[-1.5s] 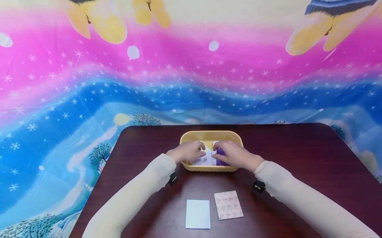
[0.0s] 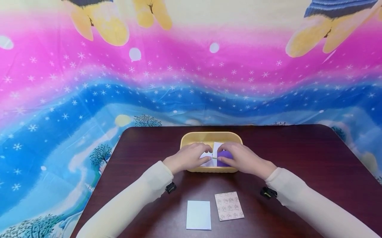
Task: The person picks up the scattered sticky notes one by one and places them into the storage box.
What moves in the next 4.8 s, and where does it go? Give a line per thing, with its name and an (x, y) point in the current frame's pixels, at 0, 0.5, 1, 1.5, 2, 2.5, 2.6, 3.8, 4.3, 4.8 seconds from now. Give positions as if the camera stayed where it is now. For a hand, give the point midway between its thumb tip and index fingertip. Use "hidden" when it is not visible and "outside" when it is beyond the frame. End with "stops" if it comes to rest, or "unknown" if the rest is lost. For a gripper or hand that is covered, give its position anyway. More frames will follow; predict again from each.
pink patterned sticky note: (229, 206) (229, 206) (229, 206) (229, 206) (229, 206) (229, 206) (229, 206) (234, 207) (237, 205) (238, 202)
left hand: (214, 156) (217, 161) (219, 166) (222, 170) (224, 175) (225, 182) (225, 183) (224, 191) stops
right hand: (220, 157) (222, 163) (225, 172) (227, 178) (227, 188) (226, 197) (226, 198) (230, 204) (234, 199) (237, 195)

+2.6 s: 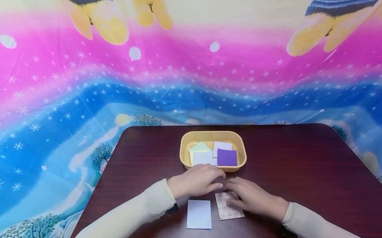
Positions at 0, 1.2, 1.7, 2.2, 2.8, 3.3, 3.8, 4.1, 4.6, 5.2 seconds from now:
pink patterned sticky note: (229, 206) (234, 206) (237, 204) (238, 202) (240, 200) (242, 195) (245, 190) (246, 187) (247, 183) (246, 179)
left hand: (225, 183) (225, 191) (226, 191) (226, 190) (228, 190) (229, 186) (229, 181) (229, 178) (229, 174) (229, 168)
right hand: (226, 197) (231, 204) (234, 198) (237, 194) (238, 192) (240, 187) (243, 182) (243, 179) (244, 175) (244, 172)

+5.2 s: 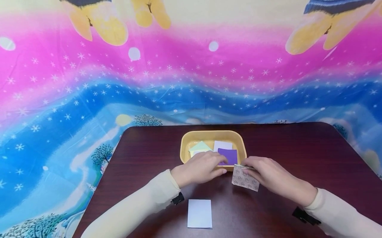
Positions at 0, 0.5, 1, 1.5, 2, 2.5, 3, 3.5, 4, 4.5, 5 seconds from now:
pink patterned sticky note: (246, 178) (245, 174) (242, 170) (240, 165) (240, 160) (237, 157) (234, 152) (229, 150) (228, 149) (227, 150) (226, 153)
left hand: (229, 167) (228, 163) (227, 159) (225, 155) (224, 153) (221, 150) (218, 148) (215, 145) (213, 145) (211, 145) (210, 146)
right hand: (244, 171) (244, 167) (242, 163) (240, 158) (239, 154) (237, 149) (233, 145) (229, 143) (228, 142) (227, 143) (226, 147)

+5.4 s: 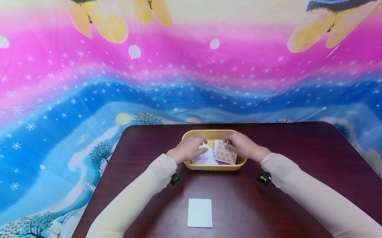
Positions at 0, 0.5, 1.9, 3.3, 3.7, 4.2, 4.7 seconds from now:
left hand: (210, 147) (210, 149) (210, 146) (210, 150) (211, 153) (211, 156) (212, 161)
right hand: (226, 147) (224, 147) (221, 143) (218, 149) (218, 152) (217, 154) (216, 158)

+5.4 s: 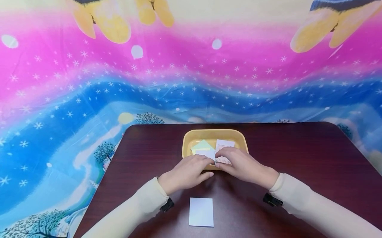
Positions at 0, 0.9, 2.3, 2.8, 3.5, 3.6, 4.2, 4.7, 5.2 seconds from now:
pale blue sticky note: (201, 212) (201, 212) (201, 212) (201, 212) (198, 212) (198, 211) (197, 208) (197, 203) (197, 199)
left hand: (216, 170) (213, 181) (209, 204) (208, 208) (206, 205) (206, 204) (203, 198) (204, 196) (203, 192)
right hand: (218, 162) (215, 168) (209, 185) (209, 186) (206, 191) (206, 191) (206, 187) (206, 185) (206, 183)

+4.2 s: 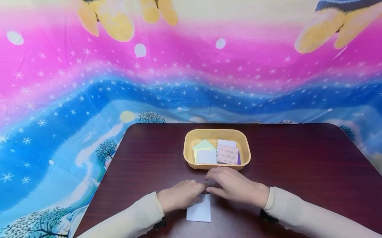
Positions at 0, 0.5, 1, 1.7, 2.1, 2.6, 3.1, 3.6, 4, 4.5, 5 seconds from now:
pale blue sticky note: (199, 208) (199, 202) (199, 199) (197, 194) (197, 191) (197, 186) (197, 182) (197, 176) (198, 172) (198, 166) (197, 159)
left hand: (205, 198) (205, 195) (205, 192) (204, 187) (203, 184) (203, 180) (202, 176) (202, 169) (202, 165) (201, 159) (200, 152)
right hand: (208, 187) (208, 184) (208, 183) (208, 177) (209, 173) (212, 167) (214, 164) (214, 160) (214, 158) (216, 155) (217, 151)

